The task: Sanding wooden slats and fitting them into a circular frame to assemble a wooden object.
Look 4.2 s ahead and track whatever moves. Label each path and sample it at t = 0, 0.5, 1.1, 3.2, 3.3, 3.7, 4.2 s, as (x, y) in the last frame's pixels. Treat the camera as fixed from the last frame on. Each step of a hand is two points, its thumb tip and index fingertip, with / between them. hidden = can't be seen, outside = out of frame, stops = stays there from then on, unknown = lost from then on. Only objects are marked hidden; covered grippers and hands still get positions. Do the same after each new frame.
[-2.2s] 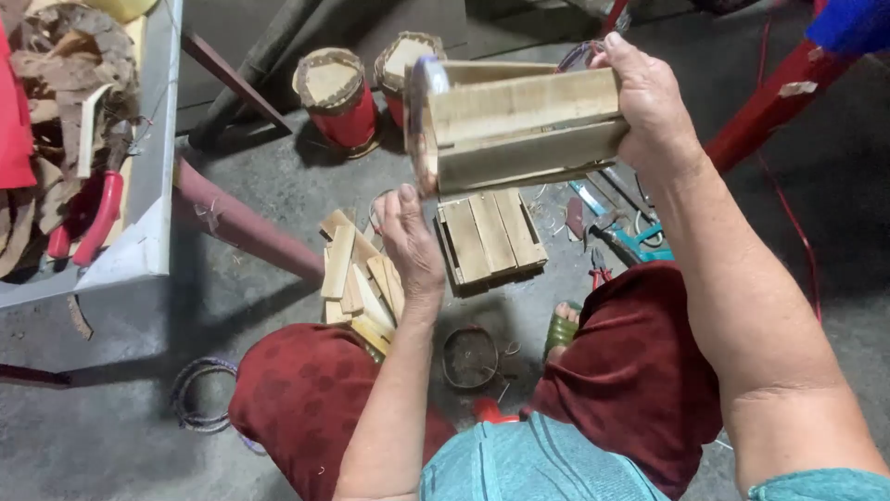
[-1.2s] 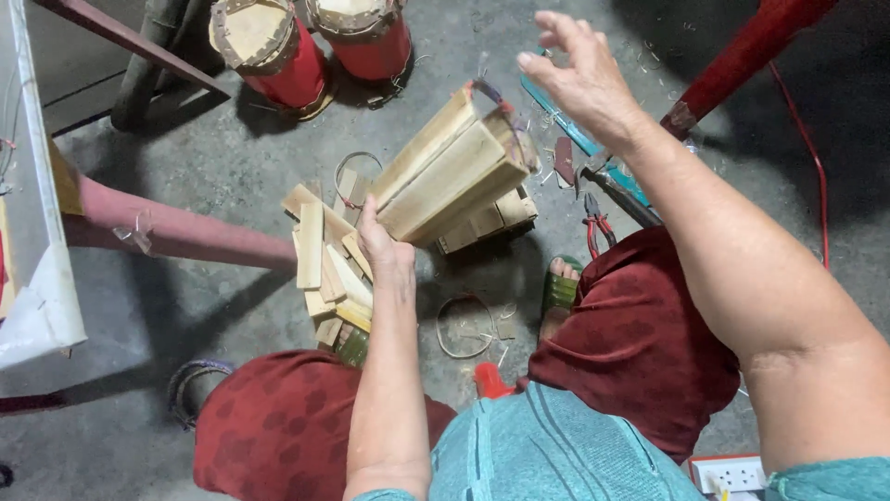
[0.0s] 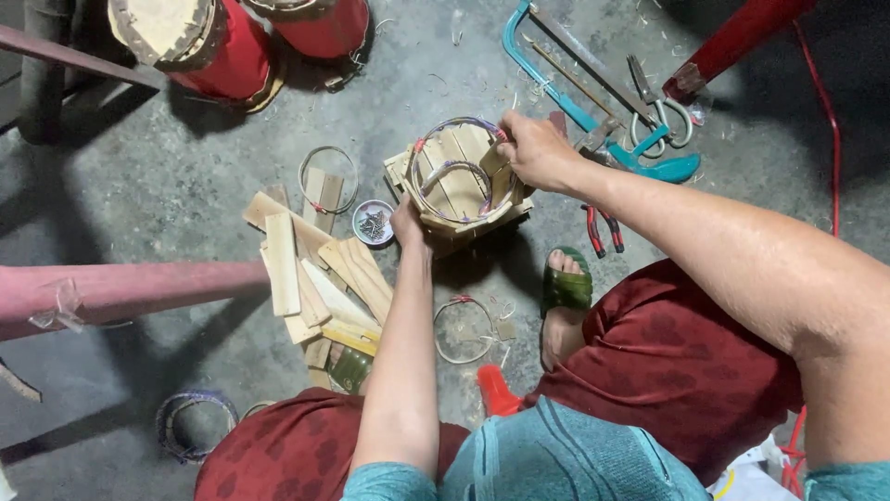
wooden slat barrel frame with wire rings: (459, 177) (457, 184) (465, 194) (444, 183) (449, 186) (448, 178) (430, 167)
pale wood-grain slat: hidden hidden hidden hidden (510, 69) (546, 79) (528, 82)
left hand: (410, 193)/(414, 195) (372, 181)/(393, 174) (446, 189)/(410, 168) (420, 203)/(350, 210) (436, 200)/(376, 212) (426, 211)/(393, 178) (391, 185)/(383, 134)

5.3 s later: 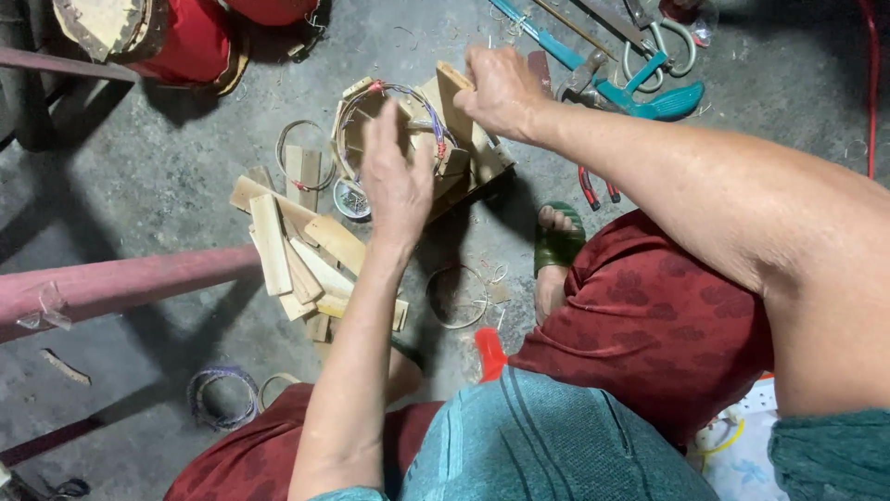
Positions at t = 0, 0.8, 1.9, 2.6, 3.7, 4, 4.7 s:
wooden slat barrel frame with wire rings: (394, 139) (392, 139) (391, 141) (386, 141) (380, 143) (373, 145) (370, 149)
pale wood-grain slat: (453, 100) (441, 117) (447, 128) (445, 127) (432, 134) (426, 148) (435, 150)
left hand: (424, 137)/(392, 99) (443, 146)/(439, 127) (436, 122)/(440, 131) (431, 122)/(439, 137) (436, 142)/(433, 139) (428, 159)/(424, 153) (430, 156)/(413, 144)
right hand: (475, 90)/(478, 91) (463, 119)/(466, 130) (463, 146)/(453, 120) (465, 149)/(438, 111) (455, 156)/(434, 118) (450, 158)/(430, 130) (453, 143)/(440, 127)

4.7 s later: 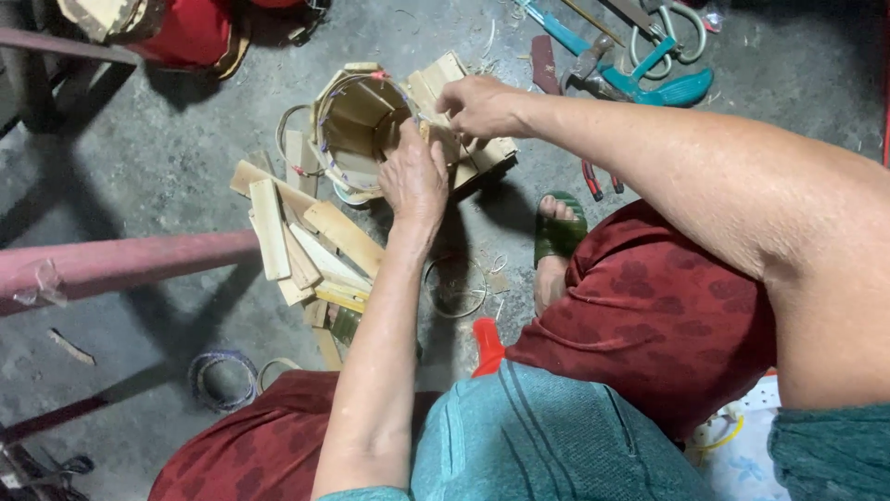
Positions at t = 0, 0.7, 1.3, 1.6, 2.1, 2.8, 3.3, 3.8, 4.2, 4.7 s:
pale wood-grain slat: (434, 136) (486, 89) (435, 71) (400, 26) (462, 25) (484, 243) (375, 247) (401, 238) stops
yellowish wooden slat: (345, 237) (345, 237) (345, 237) (345, 237) (345, 237) (345, 237) (345, 237) (351, 222) (345, 226) (390, 247)
dark red sandpaper piece: (544, 64) (544, 64) (544, 64) (561, 37) outside (557, 137) (525, 180) (526, 190) (517, 190) (503, 181)
left hand: (428, 143)/(410, 130) (445, 158)/(359, 121) (445, 143)/(444, 133) (398, 142)/(400, 132) (426, 103)/(461, 84) (469, 278)/(463, 269) (383, 279)/(375, 280) (378, 250)/(361, 257) (368, 249)/(352, 244) (398, 279)/(418, 258)
right hand: (452, 130)/(438, 112) (480, 65)/(488, 57) (539, 74)/(556, 51) (558, 59)/(561, 56) outside (567, 130)/(575, 135) (535, 172)/(537, 172) (536, 183)/(537, 182) (527, 183)/(527, 184) (510, 184)/(508, 175)

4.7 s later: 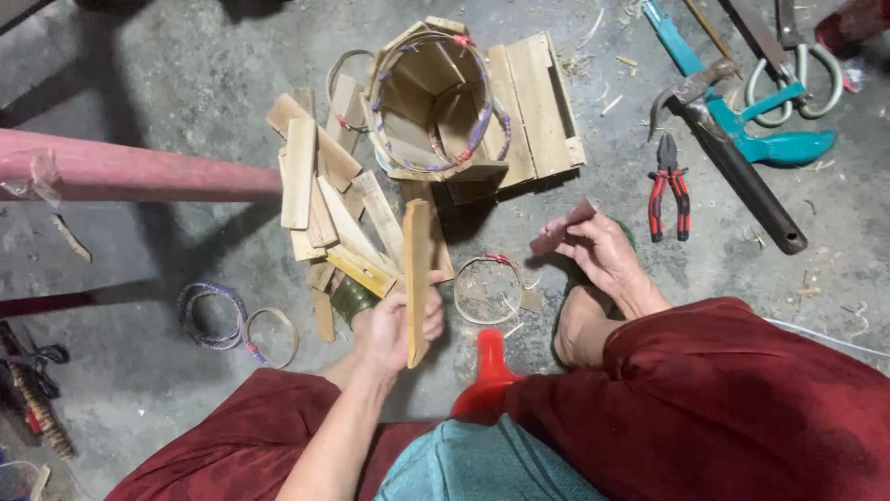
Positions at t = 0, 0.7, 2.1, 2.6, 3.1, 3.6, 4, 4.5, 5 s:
yellowish wooden slat: (416, 281) (563, 184) (475, 116) (540, 89) (607, 157) (542, 162) (541, 161) (551, 162) (555, 179)
dark red sandpaper piece: (562, 228) hidden (494, 136) (563, 152) (635, 170) (551, 119) (544, 110) (514, 199) (569, 136)
left hand: (413, 292)/(441, 273) (527, 226)/(536, 196) (457, 148)/(456, 112) (465, 157)/(437, 105) (577, 213)/(578, 204) (524, 211)/(519, 195) (523, 207)/(519, 193) (526, 216)/(519, 199) (535, 221)/(528, 203)
right hand: (567, 228)/(569, 218) (555, 211)/(566, 140) (492, 155)/(489, 87) (517, 136)/(530, 77) (661, 140)/(633, 175) (566, 123)/(556, 115) (558, 110)/(542, 99) (531, 211)/(520, 196) (583, 140)/(568, 129)

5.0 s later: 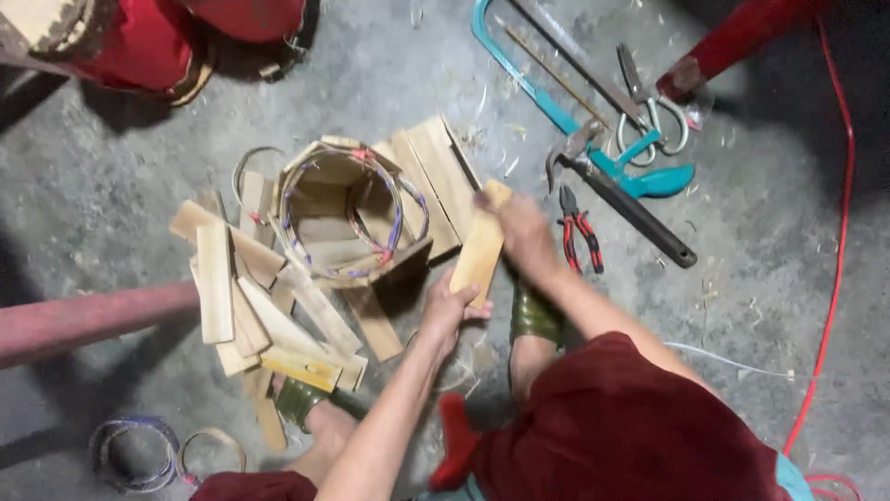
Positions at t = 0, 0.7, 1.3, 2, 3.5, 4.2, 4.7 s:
yellowish wooden slat: (481, 245) (511, 235) (473, 227) (468, 235) (475, 260) (472, 251) (471, 249)
dark red sandpaper piece: (484, 202) (551, 173) (462, 230) (455, 200) (455, 193) (461, 235) (468, 171)
left hand: (473, 285)/(463, 267) (503, 277)/(452, 250) (452, 264)/(446, 256) (456, 275)/(450, 267) (464, 285)/(465, 280) stops
right hand: (497, 212)/(481, 202) (553, 170)/(555, 165) (484, 252)/(461, 234) (466, 205)/(446, 196) (472, 198)/(470, 195) (477, 243)/(468, 240) (479, 187)/(472, 182)

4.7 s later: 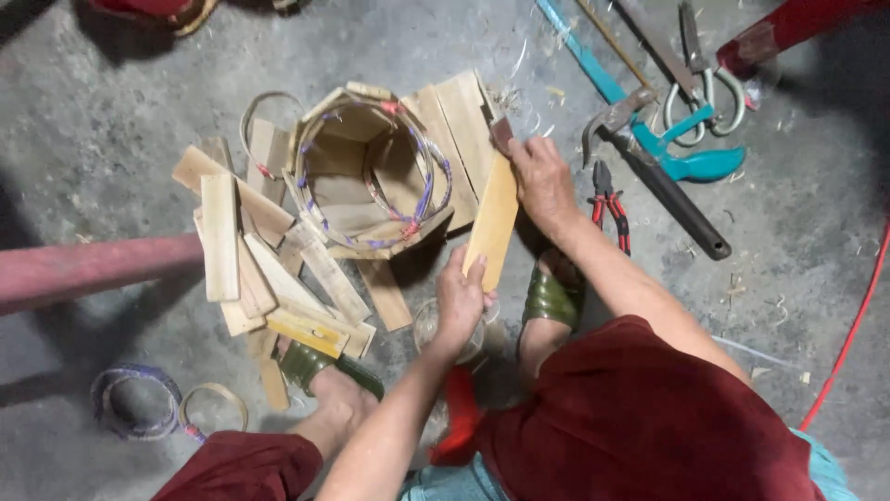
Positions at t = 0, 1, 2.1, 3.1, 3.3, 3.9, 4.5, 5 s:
yellowish wooden slat: (494, 223) (489, 215) (516, 237) (497, 236) (493, 232) stops
dark red sandpaper piece: (502, 136) (469, 212) (542, 135) (547, 198) (486, 244) (471, 160) (480, 234) (490, 168)
left hand: (481, 257)/(481, 249) (473, 256)/(459, 231) (494, 279)/(486, 252) (505, 258)/(495, 244) (501, 263)/(484, 240) stops
right hand: (513, 156)/(505, 150) (494, 227)/(475, 214) (550, 150)/(548, 143) (558, 204)/(557, 197) (500, 256)/(485, 242) (484, 185)/(474, 170) (496, 256)/(482, 239) (500, 185)/(485, 176)

